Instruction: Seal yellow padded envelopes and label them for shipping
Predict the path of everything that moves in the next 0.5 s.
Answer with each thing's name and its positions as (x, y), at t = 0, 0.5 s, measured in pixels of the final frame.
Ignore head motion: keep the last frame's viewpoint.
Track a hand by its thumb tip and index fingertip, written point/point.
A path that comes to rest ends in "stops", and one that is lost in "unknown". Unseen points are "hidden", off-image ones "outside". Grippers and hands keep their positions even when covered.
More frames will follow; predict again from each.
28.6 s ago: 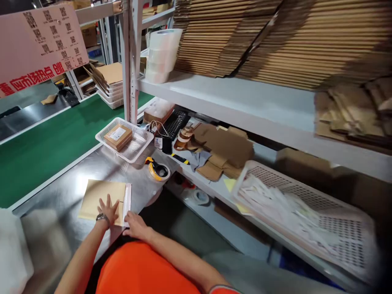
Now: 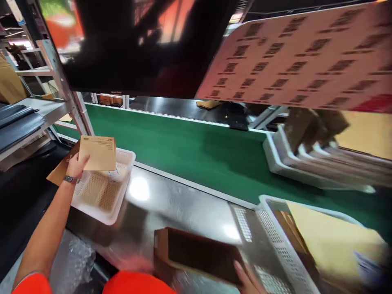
flat tan product packet: (98, 154) (200, 260)
left hand: (90, 152)/(87, 154) (180, 255)/(197, 248)

